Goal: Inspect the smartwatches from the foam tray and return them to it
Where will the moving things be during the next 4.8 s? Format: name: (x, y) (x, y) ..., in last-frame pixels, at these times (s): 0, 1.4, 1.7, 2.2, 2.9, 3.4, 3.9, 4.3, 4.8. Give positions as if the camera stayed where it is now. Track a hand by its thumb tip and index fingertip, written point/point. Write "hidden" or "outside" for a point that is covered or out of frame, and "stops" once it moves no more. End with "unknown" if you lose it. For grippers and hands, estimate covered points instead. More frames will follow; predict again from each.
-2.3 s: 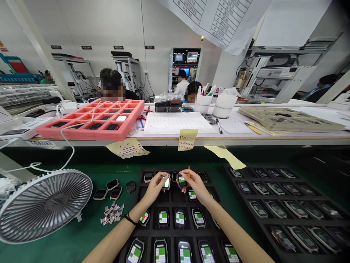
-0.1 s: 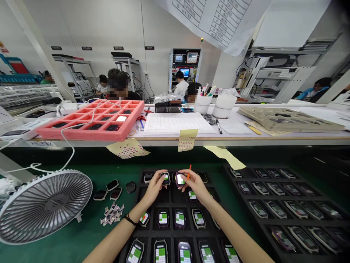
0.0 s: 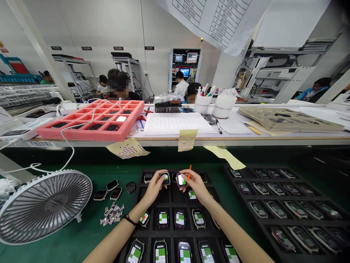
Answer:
left hand: (165, 174)/(167, 172) (166, 175)/(167, 172) (167, 176)/(167, 172) (167, 176)/(167, 172) (168, 177)/(168, 172) (168, 177)/(168, 172) (169, 181)/(165, 169) (168, 181)/(165, 169) (171, 185)/(172, 174)
right hand: (181, 175)/(180, 174) (178, 180)/(180, 174) (178, 182)/(178, 171) (181, 175)/(181, 173) (180, 178)/(179, 172) (180, 178)/(180, 172) (178, 180)/(179, 172) (183, 173)/(182, 174) (181, 174)/(178, 175)

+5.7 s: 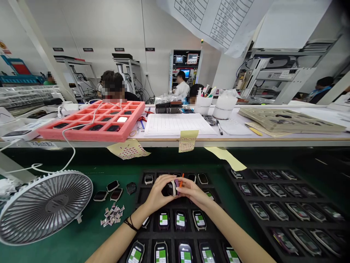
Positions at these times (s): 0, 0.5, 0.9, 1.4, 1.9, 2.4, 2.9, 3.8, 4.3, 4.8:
silver smartwatch: (171, 188) (173, 191) (169, 186) (168, 184) (170, 186) (170, 186) (170, 187) (170, 187) (170, 187) (161, 185)
purple smartwatch: (177, 186) (178, 189) (174, 184) (173, 182) (175, 184) (175, 184) (176, 186) (175, 186) (175, 186) (164, 185)
orange stylus: (182, 180) (178, 180) (192, 172) (194, 179) (200, 179) (199, 180) (200, 182) (198, 184) (196, 185) (207, 180)
left hand: (178, 194)/(178, 179) (179, 197)/(180, 183) (177, 192)/(175, 176) (177, 191)/(173, 175) (177, 193)/(175, 177) (177, 193)/(175, 177) (178, 194)/(175, 179) (178, 194)/(176, 179) (178, 194)/(175, 179) (163, 189)/(167, 178)
right hand: (177, 188)/(173, 180) (174, 193)/(171, 181) (184, 178)/(181, 170) (184, 178)/(179, 185) (191, 176)/(181, 182) (190, 177)/(180, 182) (190, 179)/(180, 186) (188, 180)/(179, 188) (187, 181)/(178, 189) (199, 174)/(190, 174)

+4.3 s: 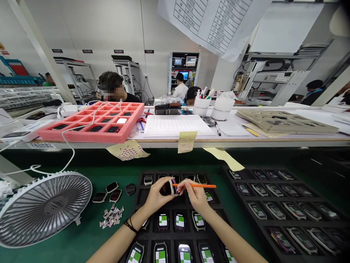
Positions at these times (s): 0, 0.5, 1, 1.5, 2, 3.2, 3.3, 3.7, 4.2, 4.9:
silver smartwatch: (169, 188) (160, 186) (147, 192) stops
purple smartwatch: (174, 186) (164, 186) (164, 198) stops
orange stylus: (195, 186) (206, 180) (215, 185) (212, 194) (215, 193) (194, 178) stops
dark-framed smartwatch: (192, 197) (192, 197) (192, 197) (194, 197) (196, 199) (171, 184) stops
purple smartwatch: (208, 197) (208, 197) (208, 197) (207, 198) (209, 198) (183, 179) stops
left hand: (177, 195)/(174, 180) (162, 190)/(167, 179) (155, 202)/(153, 185) (200, 199)/(195, 195) (198, 192)/(197, 193) (173, 182)/(174, 177) (171, 179)/(173, 176) stops
right hand: (186, 182)/(177, 190) (198, 175)/(188, 175) (207, 177)/(200, 181) (208, 190)/(205, 189) (208, 189)/(202, 191) (185, 175)/(181, 173) (184, 177)/(180, 173) (185, 176)/(180, 175) (183, 181)/(179, 175) (183, 179)/(180, 176)

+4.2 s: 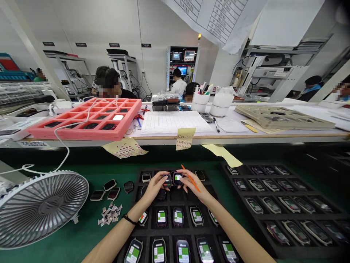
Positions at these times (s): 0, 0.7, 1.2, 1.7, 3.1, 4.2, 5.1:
left hand: (168, 177)/(170, 174) (168, 176)/(170, 174) (170, 179)/(170, 174) (172, 183)/(169, 173) (168, 178)/(170, 173) stops

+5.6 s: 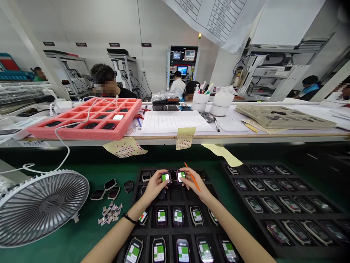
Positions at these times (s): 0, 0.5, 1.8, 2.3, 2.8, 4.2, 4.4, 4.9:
orange stylus: (192, 176) (193, 176) (194, 176) (195, 176) (193, 175) (188, 178) (186, 180) (187, 181)
dark-framed smartwatch: (165, 178) (164, 179) (164, 177) (165, 178) (166, 174) (170, 180) (170, 184) (169, 183)
purple smartwatch: (181, 176) (183, 177) (185, 178) (186, 177) (183, 175) (178, 181) (177, 183) (175, 182)
left hand: (170, 180)/(168, 172) (169, 176)/(167, 174) (169, 178)/(167, 171) (168, 176)/(167, 171) (168, 179)/(166, 166) (172, 187)/(172, 173) (173, 189)/(175, 175) (175, 188)/(174, 174)
right hand: (180, 178)/(180, 172) (180, 177)/(181, 173) (183, 173)/(182, 173) (183, 174)/(183, 173) (182, 177)/(181, 170) (178, 178)/(175, 175) (175, 181)/(174, 177) (177, 179)/(172, 176)

